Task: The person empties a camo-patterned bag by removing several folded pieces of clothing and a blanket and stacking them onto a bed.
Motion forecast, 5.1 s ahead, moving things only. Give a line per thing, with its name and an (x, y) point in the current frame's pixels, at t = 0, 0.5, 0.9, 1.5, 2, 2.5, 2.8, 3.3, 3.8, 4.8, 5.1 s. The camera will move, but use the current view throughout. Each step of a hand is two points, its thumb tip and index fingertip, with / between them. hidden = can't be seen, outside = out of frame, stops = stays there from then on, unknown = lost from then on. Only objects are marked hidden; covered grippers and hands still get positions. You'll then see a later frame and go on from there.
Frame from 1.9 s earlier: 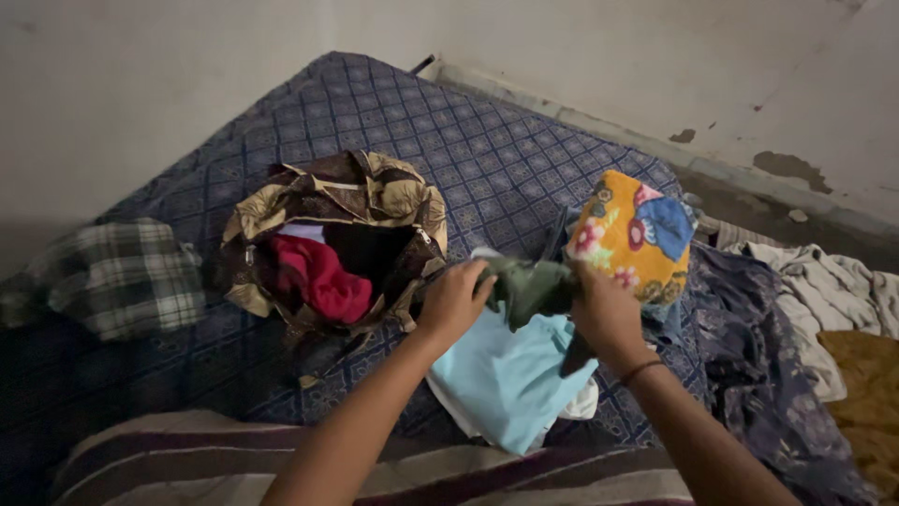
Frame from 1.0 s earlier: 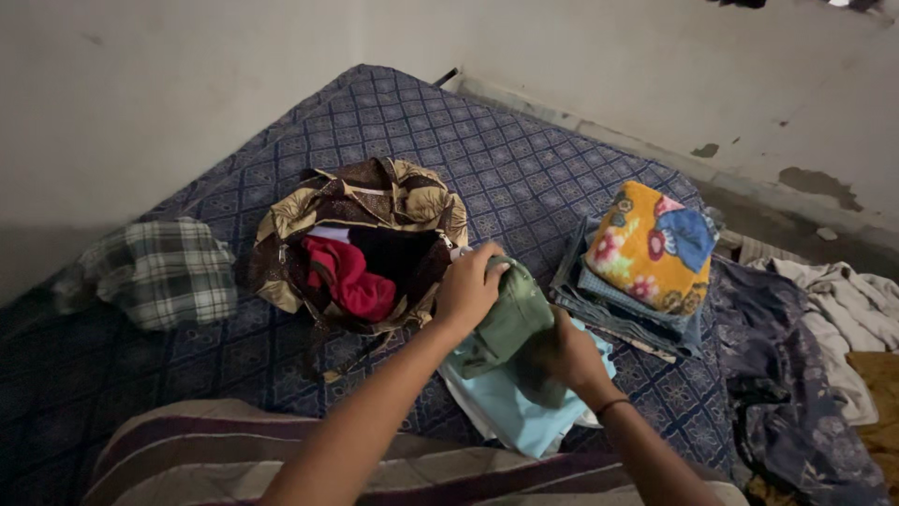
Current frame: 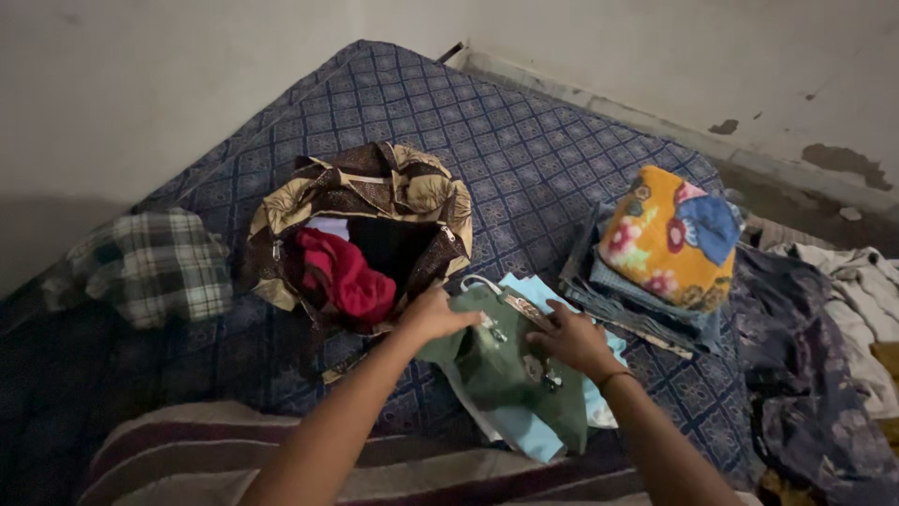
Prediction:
green embroidered garment: (511, 358) (517, 345) (559, 276) (534, 349) (515, 328) (535, 350) (528, 344) (533, 312) (530, 306) (524, 353) (522, 360)
left hand: (478, 316)/(450, 288) (469, 318)/(459, 269) (460, 251)/(466, 265) (482, 321)/(457, 291) (499, 330)/(493, 287) (531, 375)/(532, 340) (514, 347)/(529, 342) (516, 283)/(516, 289) (523, 300)/(493, 285) (530, 341)/(530, 305) (526, 346)/(521, 311)
right hand: (530, 340)/(550, 301) (559, 305)/(554, 285) (563, 333)/(546, 303) (606, 361)/(622, 356) (524, 345)/(530, 304) (557, 370)/(558, 324) (529, 413)/(524, 370) (557, 291)/(554, 282) (530, 335)/(537, 286) (520, 372)/(522, 335) (520, 371)/(519, 333)

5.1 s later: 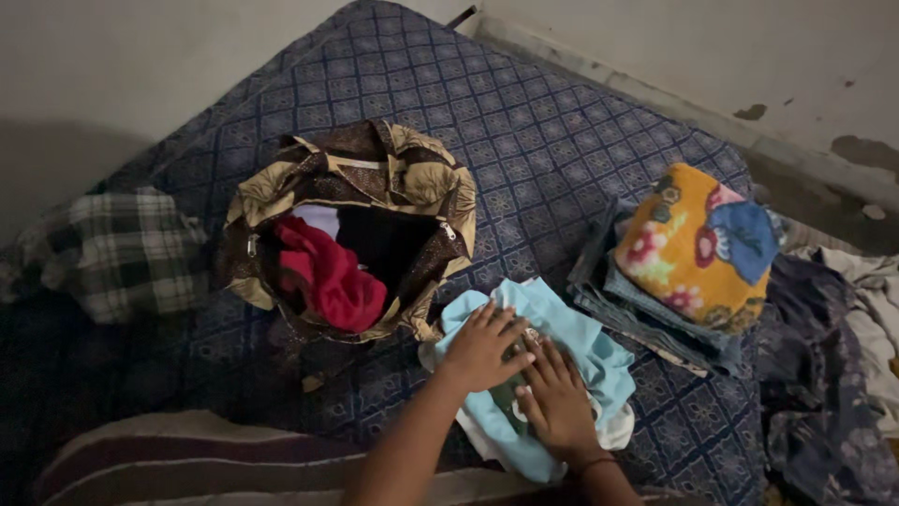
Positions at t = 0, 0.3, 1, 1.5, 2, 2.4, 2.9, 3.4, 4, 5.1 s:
bright red garment: (330, 274) (330, 274) (347, 273) (459, 214) (534, 298) (523, 374) (521, 369) (526, 360) stops
black garment: (382, 239) (382, 239) (382, 239) (382, 239) (382, 239) (382, 239) (382, 239) (382, 239) (382, 239) (404, 234)
left hand: (528, 359)/(525, 318) (462, 314)/(460, 279) (314, 256)/(328, 240) (433, 118)/(409, 84) (553, 378)/(549, 334) (529, 377)/(529, 336) (529, 391)/(530, 336) (463, 337)/(473, 305) (306, 298)/(289, 232) (303, 252)/(310, 209)
right hand: (521, 389)/(522, 347) (521, 355)/(522, 322) (366, 280)/(354, 240) (519, 157)/(494, 135) (612, 360)/(591, 327) (562, 372)/(559, 337) (497, 420)/(534, 330) (505, 406)/(532, 326) (364, 272)/(358, 259) (424, 230)/(398, 203)

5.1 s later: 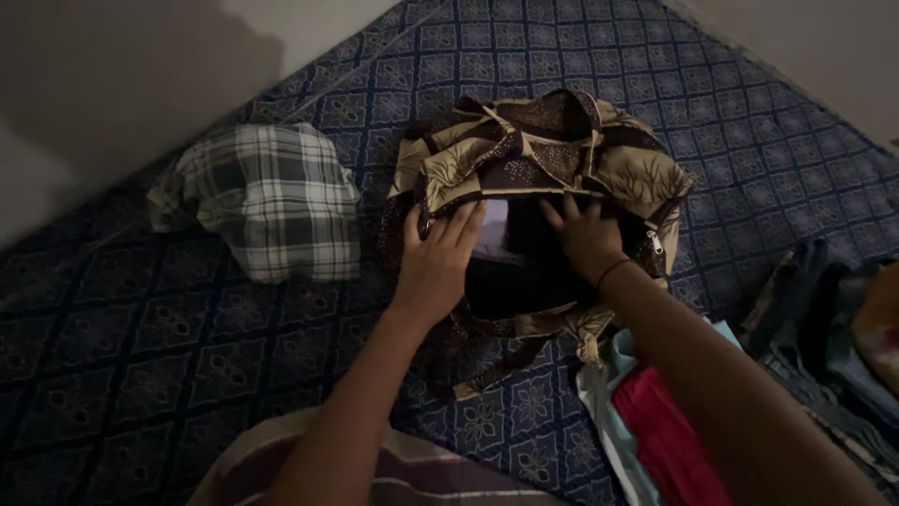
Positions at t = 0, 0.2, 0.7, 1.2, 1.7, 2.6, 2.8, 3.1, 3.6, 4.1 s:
black garment: (548, 236) (551, 239) (554, 230) (611, 237) outside (734, 496) (755, 504) outside stops
maroon garment: hidden hidden hidden hidden (538, 302) (538, 302) (538, 302) (538, 302) (525, 296) (501, 268)
left hand: (453, 246)/(479, 200) (455, 251)/(481, 201) (456, 246)/(479, 198) (546, 223)/(506, 183) (835, 225)/(739, 207) (621, 366)/(594, 330) (607, 378)/(593, 339) (622, 360)/(624, 310) (500, 287)/(492, 280) (538, 232)/(515, 208)
right hand: (570, 236)/(545, 197) (572, 243)/(548, 196) (574, 224)/(556, 192) (664, 235)/(673, 180) outside (685, 439)/(706, 369) (641, 440)/(680, 373) (644, 436)/(682, 370) (643, 442)/(680, 374) (675, 367)/(698, 335)

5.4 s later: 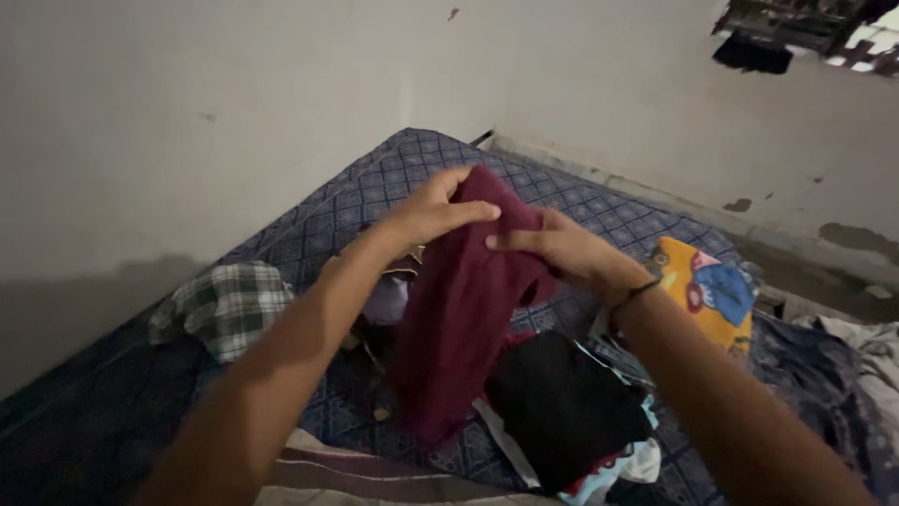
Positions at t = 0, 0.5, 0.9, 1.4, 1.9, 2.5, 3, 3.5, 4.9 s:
maroon garment: (464, 295) (592, 258) (626, 265) (560, 377) (544, 375) (553, 379) (589, 365) (567, 388) (558, 392)
left hand: (496, 207)/(495, 187) (605, 312)/(549, 208) (674, 317)/(648, 281) (541, 399)/(521, 320) (549, 391)/(515, 325) (551, 366)/(512, 356) (585, 369)/(562, 352) (555, 362)/(527, 352) (513, 334)/(508, 308)
right hand: (495, 238)/(487, 227) (600, 209)/(614, 203) (610, 222)/(622, 218) (584, 361)/(573, 371) (554, 380)/(565, 347) (588, 355)/(583, 370) (624, 344)/(609, 343) (585, 353)/(604, 347) (562, 347)/(564, 318)

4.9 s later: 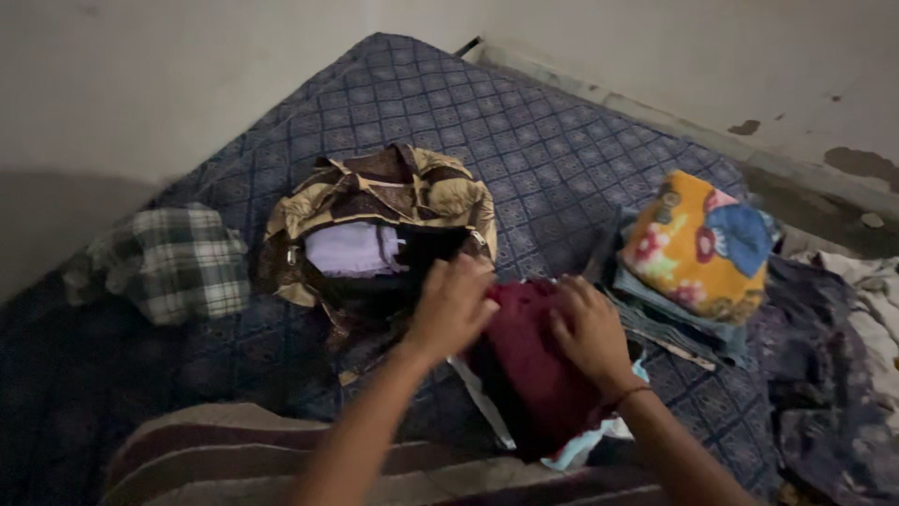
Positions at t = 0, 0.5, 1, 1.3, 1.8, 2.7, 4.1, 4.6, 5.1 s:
maroon garment: (541, 363) (542, 336) stops
lavender fringed scarf: (351, 249) (381, 265) (386, 268) (400, 247) (558, 221) (565, 360) (570, 320) stops
green and white plaid garment: (174, 263) (174, 263) (174, 263) (174, 263) (174, 263) (174, 263) (204, 253) (218, 215) (535, 225)
left hand: (492, 306)/(487, 276) (364, 270)/(354, 266) (367, 231)/(357, 220) (376, 221)/(383, 224) (523, 189)/(520, 192) (548, 363)/(553, 308) (175, 248)/(126, 246) (150, 192)/(192, 192) (466, 194)/(494, 211)
right hand: (548, 319)/(551, 285) (400, 261)/(413, 252) (399, 237)/(394, 245) (416, 229)/(406, 231) (600, 227)/(580, 201) (548, 339)/(559, 301) (218, 255)/(270, 237) (224, 202)/(263, 205) (553, 198)/(535, 202)

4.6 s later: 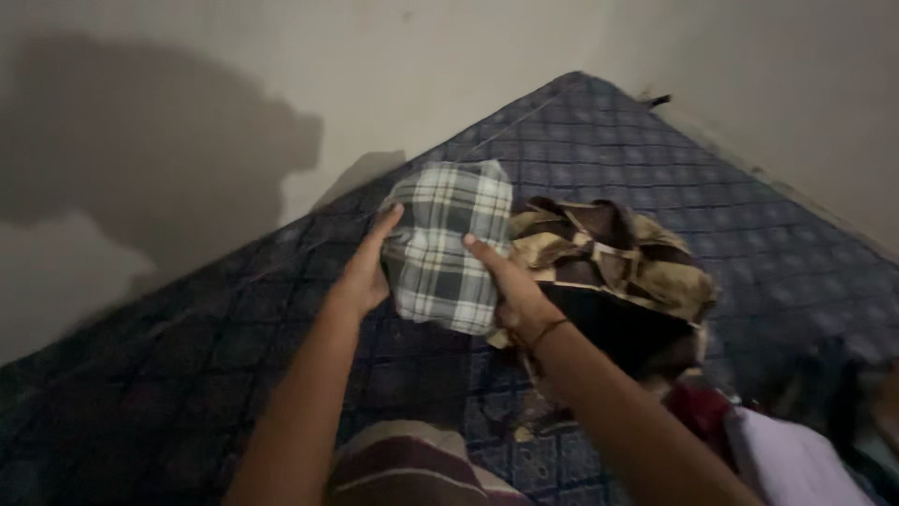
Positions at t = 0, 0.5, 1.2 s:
green and white plaid garment: (447, 245) (870, 391) (819, 500)
left hand: (399, 209)/(419, 209) (753, 310)/(774, 337) (829, 443)/(783, 370)
right hand: (470, 239)/(479, 239) outside/(889, 367) (847, 440)/(863, 401)

